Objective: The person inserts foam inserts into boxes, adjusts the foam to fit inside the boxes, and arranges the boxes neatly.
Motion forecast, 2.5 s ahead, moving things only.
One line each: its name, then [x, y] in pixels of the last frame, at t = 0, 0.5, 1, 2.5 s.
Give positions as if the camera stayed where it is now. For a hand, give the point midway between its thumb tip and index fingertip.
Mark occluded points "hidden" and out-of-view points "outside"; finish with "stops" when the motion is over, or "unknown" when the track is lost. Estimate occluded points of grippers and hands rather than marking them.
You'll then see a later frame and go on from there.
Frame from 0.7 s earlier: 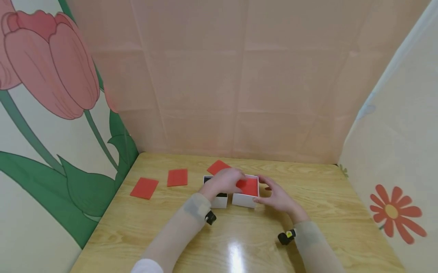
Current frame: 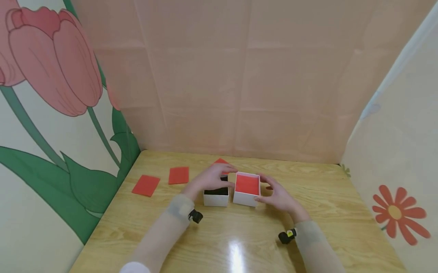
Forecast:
left hand: [244, 179] [215, 172] [196, 178] [190, 175]

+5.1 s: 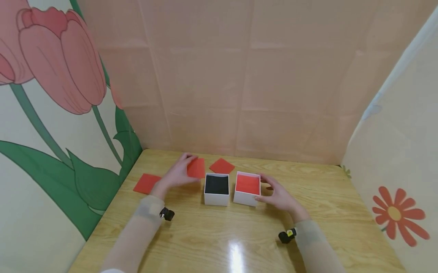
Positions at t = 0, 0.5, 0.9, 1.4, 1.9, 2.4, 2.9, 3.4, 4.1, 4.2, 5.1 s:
red foam square: [196, 168] [208, 168] [220, 171] [242, 178] [250, 183] stops
left hand: [207, 168] [220, 168] [233, 171] [253, 178] [261, 183] [262, 183] [262, 184] [256, 180] [250, 183] stops

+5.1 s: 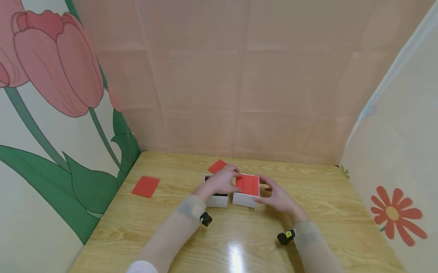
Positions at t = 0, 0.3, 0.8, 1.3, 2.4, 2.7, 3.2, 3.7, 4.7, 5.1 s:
left hand: [251, 184] [256, 184] [265, 186] [266, 186] [265, 189] [264, 189] [253, 184] [253, 187] [222, 166] [224, 167]

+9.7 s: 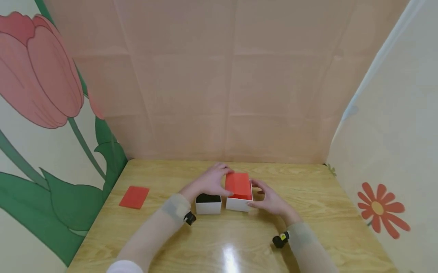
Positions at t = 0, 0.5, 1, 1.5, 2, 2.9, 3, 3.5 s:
red foam square: [237, 184] [239, 188] [240, 188] [239, 188] [239, 188] [246, 189] stops
left hand: [242, 183] [243, 187] [244, 188] [243, 188] [239, 185] [261, 188] stops

